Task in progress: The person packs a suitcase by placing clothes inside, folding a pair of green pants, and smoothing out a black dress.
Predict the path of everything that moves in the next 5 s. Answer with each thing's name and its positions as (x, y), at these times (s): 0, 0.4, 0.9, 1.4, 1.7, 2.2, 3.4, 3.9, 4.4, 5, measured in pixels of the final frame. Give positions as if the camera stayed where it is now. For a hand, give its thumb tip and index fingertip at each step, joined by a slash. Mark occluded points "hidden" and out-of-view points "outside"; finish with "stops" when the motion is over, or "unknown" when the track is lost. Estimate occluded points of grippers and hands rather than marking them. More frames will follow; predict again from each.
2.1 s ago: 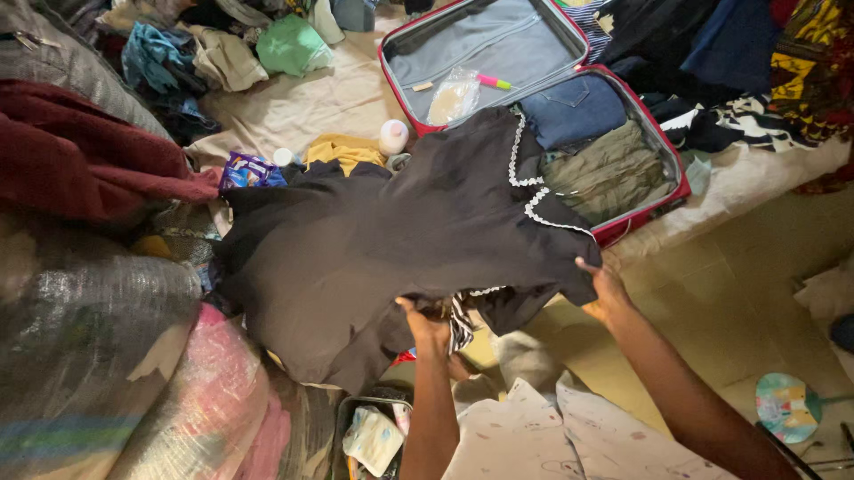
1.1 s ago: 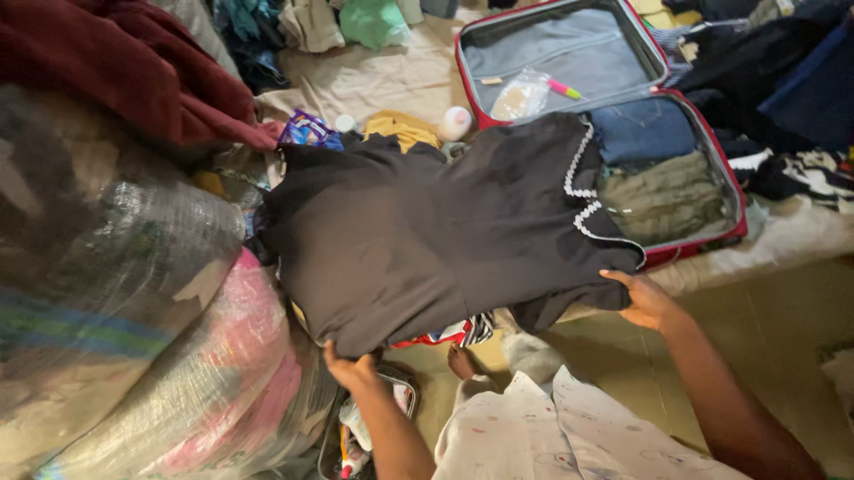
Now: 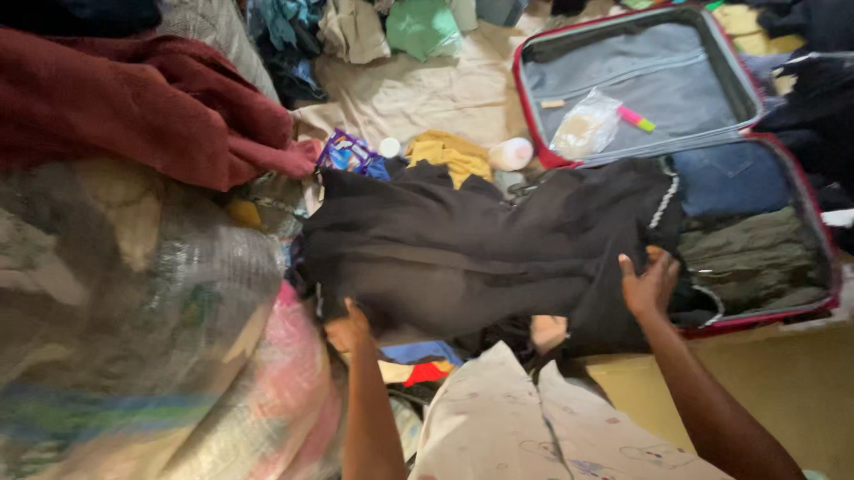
black dress with white trim: (491, 256) (496, 262) (491, 257) (484, 250) (489, 250) (492, 258) (533, 251) (544, 253) (522, 259) (506, 255)
left hand: (351, 294)/(329, 324) (361, 321)/(366, 320) (321, 349)/(325, 343) (353, 265)/(341, 238) (353, 239)/(355, 233) (343, 326)/(321, 306) (571, 279)/(551, 287) (584, 298)/(614, 308) (477, 278)/(481, 279) (411, 276)/(406, 259)
right hand: (621, 257)/(646, 247) (444, 281)/(446, 253) (435, 253)/(440, 247) (432, 261)/(433, 247) (438, 269)/(428, 260) (439, 289)/(431, 278) (639, 293)/(626, 293) (638, 264)/(619, 254) (613, 283)/(595, 278) (601, 284)/(600, 291)

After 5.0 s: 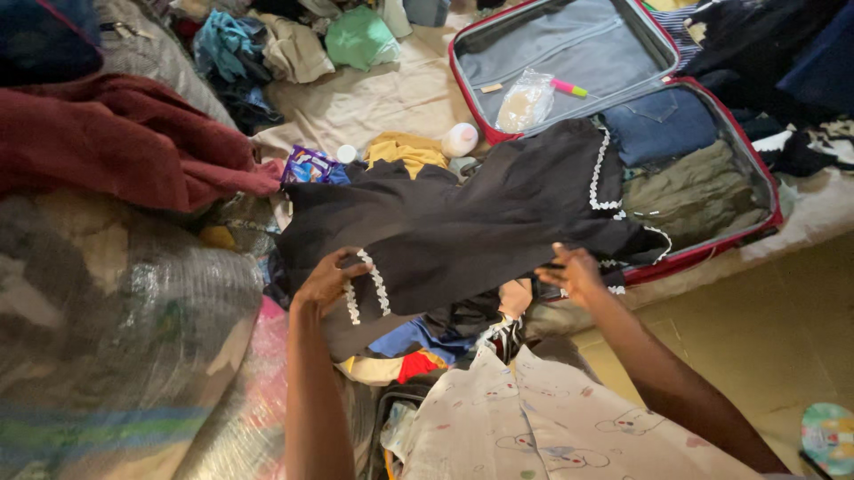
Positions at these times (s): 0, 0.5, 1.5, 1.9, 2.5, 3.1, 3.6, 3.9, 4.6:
black dress with white trim: (460, 233) (462, 233) (478, 224) (475, 200) (502, 196) (484, 205) (495, 183) (487, 207) (470, 221)
left hand: (368, 269)/(363, 256) (357, 267)/(332, 253) (560, 143)/(564, 112) (584, 131)/(591, 122) (539, 140)/(535, 134) (479, 160)/(477, 161) (500, 107)/(508, 80) (564, 223)/(567, 205) (584, 217)/(573, 186)
right hand: (558, 245)/(560, 252) (597, 241)/(602, 242) (643, 177)/(644, 174) (602, 152)/(604, 133) (608, 161)/(626, 153) (604, 152)/(623, 140) (602, 154)/(608, 137) (608, 159)/(601, 153) (570, 183)/(560, 193)

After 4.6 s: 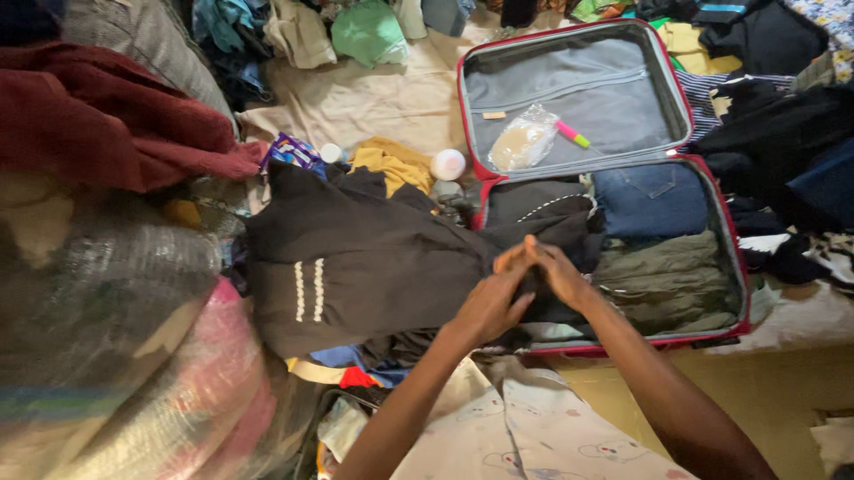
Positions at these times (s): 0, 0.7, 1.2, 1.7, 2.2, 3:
black dress with white trim: (420, 269) (413, 272) (405, 286) (408, 290) (386, 301) (367, 307)
left hand: (530, 298)/(528, 262) (369, 216)/(378, 206) (387, 232)/(395, 215) (282, 268)/(290, 259) (239, 351)/(242, 335) (195, 394)/(197, 377)
right hand: (533, 249)/(522, 255) (468, 273)/(477, 261) (477, 272)/(475, 264) (484, 298)/(464, 267) (404, 321)/(379, 290) (376, 333)/(365, 327)

